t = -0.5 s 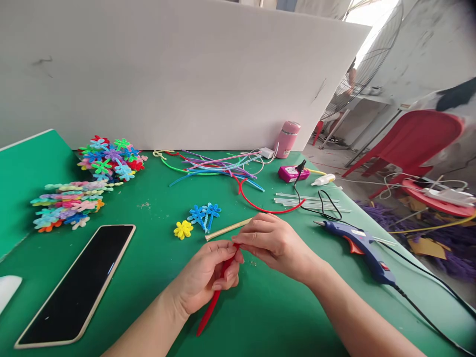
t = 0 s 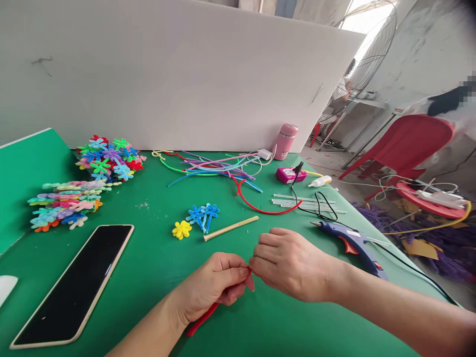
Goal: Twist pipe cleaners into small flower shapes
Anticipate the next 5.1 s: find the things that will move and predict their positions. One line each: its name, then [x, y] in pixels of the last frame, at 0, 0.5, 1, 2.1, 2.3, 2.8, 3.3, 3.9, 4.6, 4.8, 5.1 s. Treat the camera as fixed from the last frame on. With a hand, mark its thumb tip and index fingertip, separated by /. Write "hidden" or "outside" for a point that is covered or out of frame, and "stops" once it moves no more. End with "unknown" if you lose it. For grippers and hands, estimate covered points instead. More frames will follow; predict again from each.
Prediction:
red pipe cleaner: [219, 300] [204, 281] [229, 308] [224, 256] [225, 250] [229, 250] [238, 263] [217, 255] stops
left hand: [253, 268]/[252, 289] [251, 293]/[259, 309] [259, 281]/[258, 307] [224, 230]/[228, 226] [228, 229]/[232, 227] [230, 228]/[227, 235] [239, 243]/[235, 255] [226, 233]/[227, 236] [226, 229]/[228, 237] [228, 233]/[231, 236] [230, 234]/[232, 236]
right hand: [257, 271]/[265, 276] [263, 280]/[267, 293] [261, 282]/[274, 291] [221, 241]/[227, 249] [227, 234]/[234, 247] [234, 226]/[240, 238] [233, 237]/[240, 245] [227, 237]/[233, 254] [227, 241]/[233, 252] [228, 239]/[233, 253] [231, 235]/[235, 249]

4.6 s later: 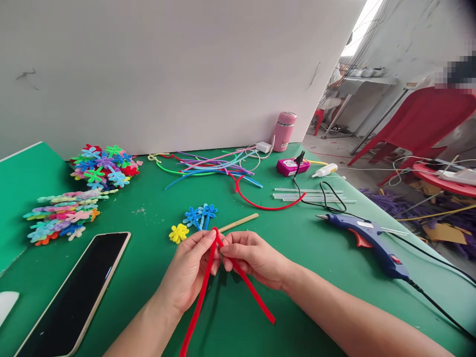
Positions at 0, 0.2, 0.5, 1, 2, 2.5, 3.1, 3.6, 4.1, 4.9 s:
red pipe cleaner: [211, 258] [211, 258] [212, 260] [233, 259] [207, 274] [211, 271] [212, 268] [218, 269] [220, 269] [216, 272]
left hand: [218, 231]/[222, 240] [221, 235]/[226, 238] [223, 237]/[227, 239] [220, 237]/[219, 253] [220, 235]/[218, 240] [220, 237]/[219, 247] [222, 237]/[223, 251] [223, 238]/[221, 256] [224, 240]/[217, 261] [221, 238]/[223, 247]
right hand: [219, 246]/[227, 256] [219, 243]/[228, 257] [222, 239]/[230, 253] [222, 237]/[229, 248] [225, 245]/[216, 238] [225, 246]/[216, 242] [228, 239]/[219, 240] [227, 236]/[230, 246] [226, 234]/[234, 247] [227, 244]/[219, 240]

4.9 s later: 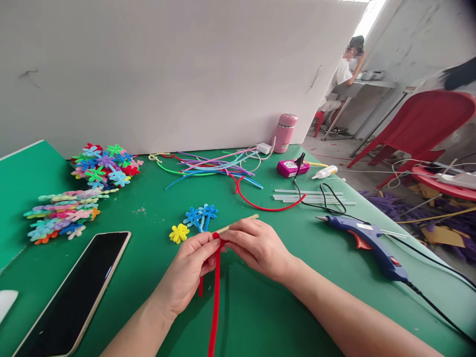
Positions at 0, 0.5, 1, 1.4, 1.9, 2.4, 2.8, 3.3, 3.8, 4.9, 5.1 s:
red pipe cleaner: [217, 272] [219, 274] [231, 253] [215, 274] [223, 281] [229, 264] [229, 266] [215, 255] stops
left hand: [222, 238]/[224, 247] [227, 245]/[216, 266] [229, 256]/[226, 275] [228, 248]/[225, 260] [232, 251]/[231, 272] [228, 243]/[230, 258] [233, 248]/[232, 259] [219, 236]/[223, 241] [221, 241]/[222, 243] [221, 238]/[222, 250] [220, 238]/[221, 250]
right hand: [228, 244]/[220, 240] [233, 247]/[234, 255] [238, 252]/[241, 261] [233, 254]/[233, 262] [234, 249]/[242, 262] [229, 234]/[236, 245] [227, 238]/[238, 250] [219, 249]/[226, 265] [222, 244]/[234, 256] [221, 249]/[234, 260] [218, 253]/[230, 261]

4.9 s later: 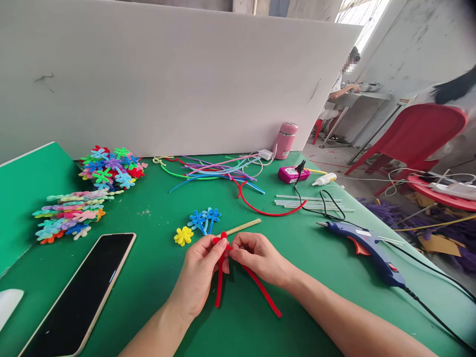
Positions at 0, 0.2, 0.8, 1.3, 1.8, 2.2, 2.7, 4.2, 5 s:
red pipe cleaner: [223, 257] [223, 256] [225, 261] [219, 259] [219, 260] [219, 261] [222, 242] [220, 256] [221, 259]
right hand: [228, 251]/[239, 262] [226, 254]/[236, 263] [233, 236]/[238, 249] [231, 244]/[227, 241] [232, 246]/[224, 243] [234, 244]/[226, 243] [241, 230]/[233, 225] [233, 247]/[227, 245] [234, 246]/[228, 244]

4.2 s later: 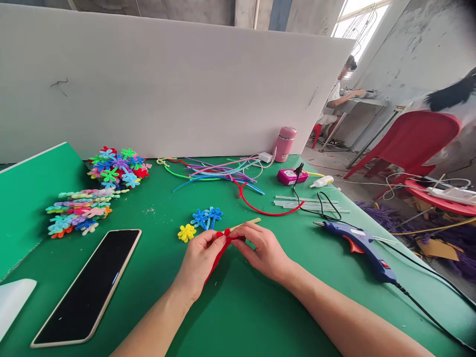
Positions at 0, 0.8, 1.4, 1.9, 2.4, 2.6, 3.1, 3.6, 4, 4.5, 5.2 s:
red pipe cleaner: [222, 250] [223, 252] [228, 250] [229, 246] [225, 249] [223, 250] [222, 250] [223, 253] [227, 235] [218, 255] [224, 241]
left hand: [229, 235]/[229, 245] [230, 236]/[228, 244] [232, 235]/[235, 237] [232, 236]/[234, 236] [228, 234]/[232, 238] [227, 234]/[229, 242] [222, 228]/[227, 240] [232, 234]/[231, 246] [233, 234]/[228, 250] [228, 239]/[229, 248] [228, 246]/[229, 256]
right hand: [234, 241]/[229, 240] [235, 241]/[229, 239] [236, 239]/[230, 238] [233, 238]/[234, 245] [231, 239]/[233, 245] [232, 240]/[230, 236] [233, 244]/[228, 240] [234, 241]/[230, 239] [235, 239]/[230, 239] [232, 244]/[226, 241] [232, 247]/[233, 253]

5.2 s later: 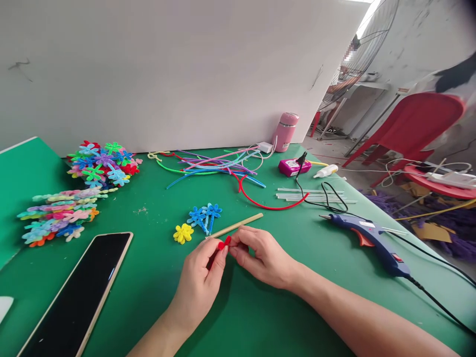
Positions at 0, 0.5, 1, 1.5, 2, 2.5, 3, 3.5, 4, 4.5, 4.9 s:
red pipe cleaner: [225, 244] [231, 252] [226, 247] [223, 250] [223, 238] [237, 243] [239, 249] [233, 241] [230, 271] [228, 269] [230, 268]
left hand: [229, 249]/[230, 261] [226, 260]/[235, 268] [232, 250]/[228, 270] [228, 245]/[229, 258] [221, 241]/[227, 247] [235, 254]/[234, 268] [237, 257]/[230, 275] [229, 247]/[228, 269] [225, 249]/[216, 274] [224, 246]/[219, 266] [226, 248]/[227, 260]
right hand: [233, 250]/[235, 257] [235, 256]/[239, 259] [238, 252]/[242, 266] [230, 242]/[240, 255] [235, 233]/[231, 236] [237, 235]/[240, 242] [238, 236]/[236, 237] [232, 245]/[238, 259] [228, 274]/[239, 285] [231, 276]/[243, 286] [232, 273]/[240, 283]

